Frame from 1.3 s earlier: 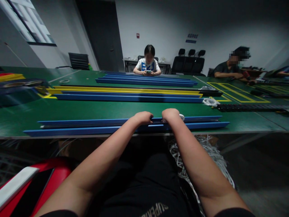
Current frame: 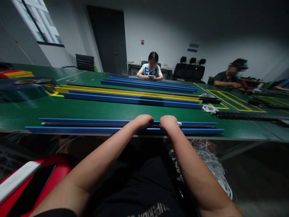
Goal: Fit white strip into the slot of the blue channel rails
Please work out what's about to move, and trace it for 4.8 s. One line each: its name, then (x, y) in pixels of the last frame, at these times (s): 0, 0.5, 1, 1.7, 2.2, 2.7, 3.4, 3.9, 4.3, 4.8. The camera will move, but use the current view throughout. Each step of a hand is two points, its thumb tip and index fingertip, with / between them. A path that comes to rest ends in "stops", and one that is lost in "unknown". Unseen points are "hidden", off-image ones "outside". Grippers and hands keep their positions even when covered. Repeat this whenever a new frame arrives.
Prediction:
long blue channel rail: (131, 127) (113, 127) (100, 127) (99, 127) (100, 127) (100, 127) (100, 127) (101, 127) stops
roll of white strip tape: (178, 124) (160, 124) (150, 124) (159, 124) (173, 123) (172, 124) (177, 123) stops
left hand: (153, 125)/(151, 125) (135, 125)/(135, 125) (124, 125)/(123, 125) (123, 125)/(123, 124) (123, 126)/(122, 125) (123, 126)/(122, 125) (123, 126)/(122, 125) (124, 126)/(123, 125) (124, 126)/(124, 124) (126, 125)/(125, 125)
right hand: (162, 125)/(162, 123) (144, 124)/(145, 123) (129, 123)/(134, 122) (147, 123)/(153, 122) (158, 121)/(166, 121) (160, 127)/(166, 126) (161, 127)/(164, 125) (163, 126)/(163, 124) (164, 125)/(162, 124) (164, 124)/(162, 123)

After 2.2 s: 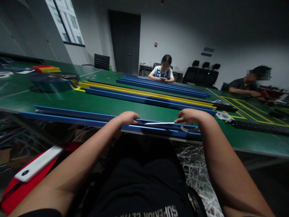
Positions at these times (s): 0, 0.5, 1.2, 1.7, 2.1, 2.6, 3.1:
right hand: (174, 122)/(181, 123) (174, 129)/(179, 129) (175, 129)/(177, 128) (176, 128)/(176, 126) stops

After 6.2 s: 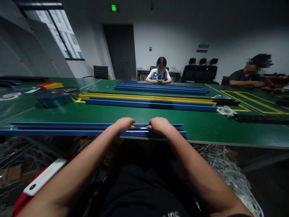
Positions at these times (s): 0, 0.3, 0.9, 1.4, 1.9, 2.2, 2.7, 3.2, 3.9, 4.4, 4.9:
roll of white strip tape: hidden (164, 127) (187, 130) (189, 129) (192, 128) (192, 128) (191, 127) (191, 128) (191, 128) (191, 130) hidden
left hand: (138, 128)/(133, 127) (137, 128)/(133, 127) (138, 128)/(133, 126) (138, 128)/(133, 126) (137, 128)/(134, 126) (137, 127)/(135, 126) (146, 128)/(147, 125) (157, 128)/(156, 126) (165, 128)/(164, 127) (163, 127)/(161, 126) (153, 126)/(151, 125)
right hand: (148, 127)/(152, 126) (156, 125)/(158, 124) (174, 128)/(177, 126) (174, 129)/(176, 126) (174, 128)/(175, 126) (175, 128)/(175, 126) (175, 128)/(174, 126) (175, 127)/(174, 125) (176, 125)/(174, 125) (171, 127)/(173, 126) (166, 126)/(171, 125)

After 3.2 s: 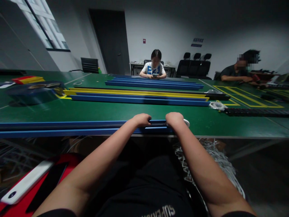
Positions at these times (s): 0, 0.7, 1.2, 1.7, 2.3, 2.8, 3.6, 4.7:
long blue channel rail: (77, 128) (81, 127) (79, 127) (69, 128) (70, 128) (71, 128) (75, 128) (75, 128)
roll of white strip tape: (185, 123) (185, 124) (185, 125) hidden hidden hidden (174, 118) (173, 118)
left hand: (150, 124)/(150, 123) (159, 124)/(158, 123) (157, 124)/(155, 122) (147, 123)/(144, 122) (146, 123)/(144, 121) (146, 123)/(145, 121) (161, 123)/(159, 121) (163, 122)/(161, 120)
right hand: (169, 123)/(168, 121) (170, 121)/(168, 121) (165, 123)/(167, 122) (160, 122)/(165, 121) (164, 122)/(167, 119) stops

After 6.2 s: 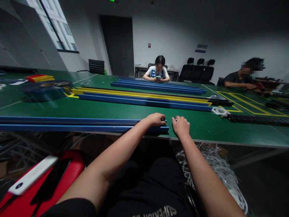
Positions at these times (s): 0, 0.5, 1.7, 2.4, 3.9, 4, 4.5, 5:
long blue channel rail: (74, 125) (75, 123) (64, 125) (21, 85) (195, 115) (194, 116) (157, 119) (146, 116)
left hand: (166, 123)/(165, 121) (144, 130)/(143, 119) (80, 125)/(69, 125) (18, 89)/outside (149, 114)/(157, 107) (149, 115)/(156, 108) (140, 125)/(140, 111) (137, 122)/(135, 111)
right hand: (174, 118)/(177, 120) (165, 118)/(166, 117) (154, 130)/(152, 121) (146, 143)/(151, 132) (235, 116)/(220, 105) (233, 118)/(221, 109) (208, 121)/(204, 124) (184, 123)/(186, 124)

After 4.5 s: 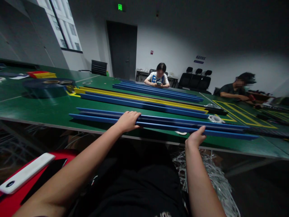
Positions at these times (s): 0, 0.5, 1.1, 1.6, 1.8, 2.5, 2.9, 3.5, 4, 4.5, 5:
long blue channel rail: (159, 122) (149, 119) (150, 121) (152, 126) (154, 126) (154, 127) (182, 132) (211, 135) stops
roll of white strip tape: (181, 131) (179, 129) (172, 134) (170, 127) (175, 112) (160, 119) (184, 123) (207, 124) (162, 123) (160, 124) (158, 117)
left hand: (141, 127)/(142, 114) (138, 125)/(137, 114) (140, 126)/(139, 115) (147, 131)/(145, 121) (146, 129)/(148, 118) (110, 122)/(108, 115) (135, 127)/(131, 119) (165, 132)/(157, 124) (159, 122)/(160, 120) (159, 125)/(159, 124) (155, 120)/(155, 117)
right hand: (205, 128)/(201, 130) (182, 129)/(185, 129) (169, 142)/(166, 137) (173, 123)/(172, 113) (167, 117)/(166, 107) (156, 122)/(155, 113) (180, 127)/(180, 119) (205, 126)/(206, 121) (163, 126)/(160, 122) (161, 126)/(159, 123) (159, 120)/(157, 118)

